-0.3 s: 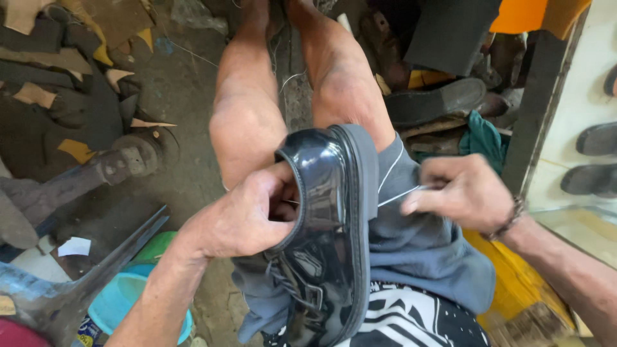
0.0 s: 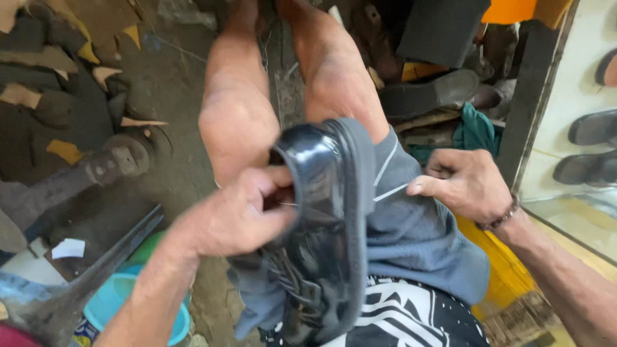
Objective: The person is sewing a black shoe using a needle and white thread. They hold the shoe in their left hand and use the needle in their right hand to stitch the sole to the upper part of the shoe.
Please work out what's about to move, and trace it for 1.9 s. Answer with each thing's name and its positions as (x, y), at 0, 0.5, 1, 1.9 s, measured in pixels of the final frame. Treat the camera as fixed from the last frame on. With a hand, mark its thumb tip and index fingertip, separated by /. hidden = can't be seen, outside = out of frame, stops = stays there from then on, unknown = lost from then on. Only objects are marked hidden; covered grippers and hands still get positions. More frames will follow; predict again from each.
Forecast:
glossy black shoe: (321, 229) (308, 229) (307, 228) (304, 233)
white thread: (384, 194) (374, 188) (370, 185) (371, 192)
metal sewing needle: hidden hidden (398, 210) (430, 209)
left hand: (294, 211)/(304, 209) (280, 200)/(299, 213) (289, 189)/(310, 198) (237, 210)/(238, 204)
right hand: (405, 191)/(446, 189) (439, 185)/(441, 160) (377, 188)/(379, 175) (399, 195)/(396, 159)

